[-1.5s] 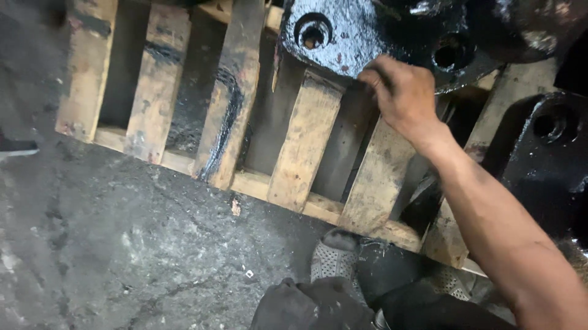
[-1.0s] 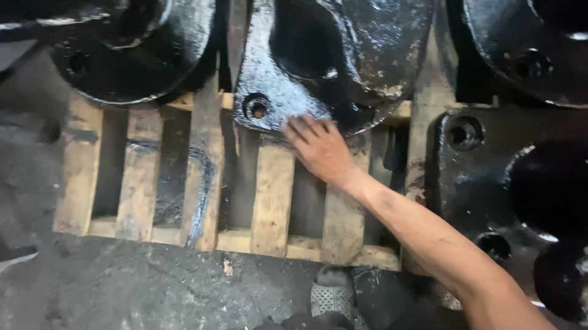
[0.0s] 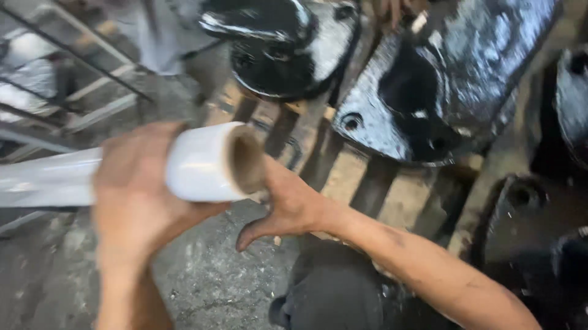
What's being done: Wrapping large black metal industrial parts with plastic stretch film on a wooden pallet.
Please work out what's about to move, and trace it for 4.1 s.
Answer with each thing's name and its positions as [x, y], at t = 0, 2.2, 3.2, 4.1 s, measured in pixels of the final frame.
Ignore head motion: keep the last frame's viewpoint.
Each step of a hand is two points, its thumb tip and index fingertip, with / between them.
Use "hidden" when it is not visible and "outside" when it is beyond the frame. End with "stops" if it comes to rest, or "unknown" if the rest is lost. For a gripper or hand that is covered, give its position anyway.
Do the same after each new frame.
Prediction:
roll of clear stretch film: [124, 173] hidden [281, 195] [353, 135]
left hand: [227, 198]/[185, 130] outside/[42, 318] unknown

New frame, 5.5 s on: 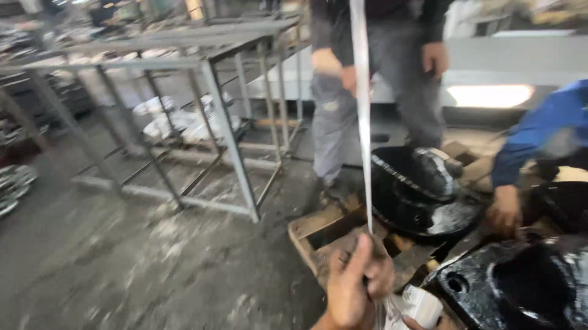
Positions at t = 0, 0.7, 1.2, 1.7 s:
roll of clear stretch film: [418, 310] [429, 316] outside outside
left hand: [362, 237]/[376, 253] [414, 279]/[421, 299] [419, 18]/outside outside
right hand: [409, 320]/[425, 291] [460, 99]/[420, 73] [453, 104]/[497, 95] [467, 74]/[442, 112]

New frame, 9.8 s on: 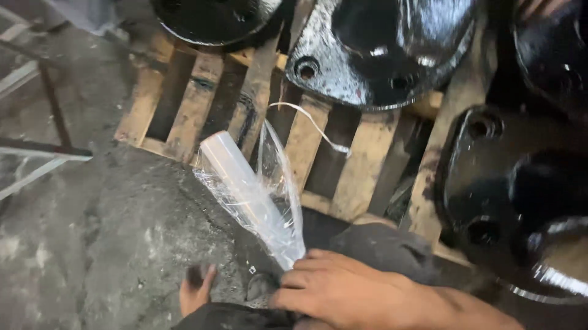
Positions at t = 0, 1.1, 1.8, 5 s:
roll of clear stretch film: [250, 197] [259, 168] [394, 299] hidden
left hand: [218, 280]/[205, 270] [299, 221]/[290, 184] outside/[350, 282] outside
right hand: outside/[277, 309] outside outside outside

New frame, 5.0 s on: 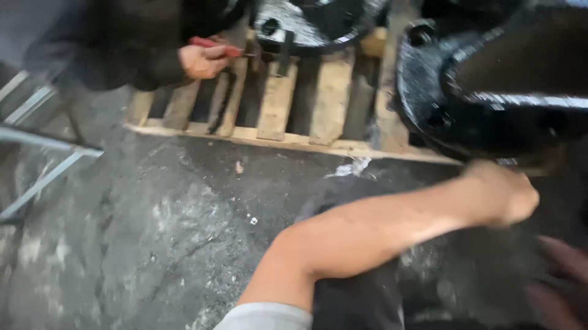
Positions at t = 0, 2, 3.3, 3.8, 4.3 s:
left hand: [527, 211]/[520, 211] [488, 222]/[495, 210] [490, 190]/[490, 193] [495, 198]/[487, 194] [535, 183]/[546, 178]
right hand: [525, 297]/[542, 251] outside [563, 257]/[575, 239] unknown

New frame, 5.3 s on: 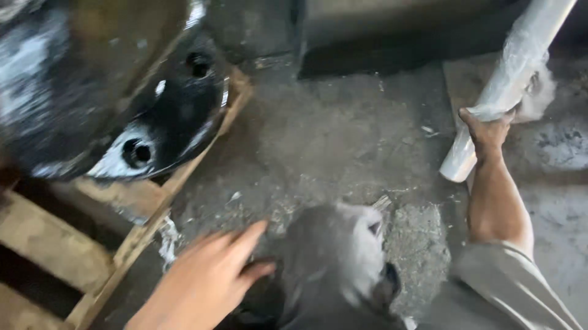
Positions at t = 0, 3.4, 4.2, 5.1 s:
left hand: [266, 270]/[260, 221] [261, 201]/[262, 199] [241, 173]/[234, 163] [235, 186]/[228, 173]
right hand: [462, 115]/[514, 101] [337, 282]/[318, 272] [266, 264]/[245, 270] [254, 269]/[248, 265]

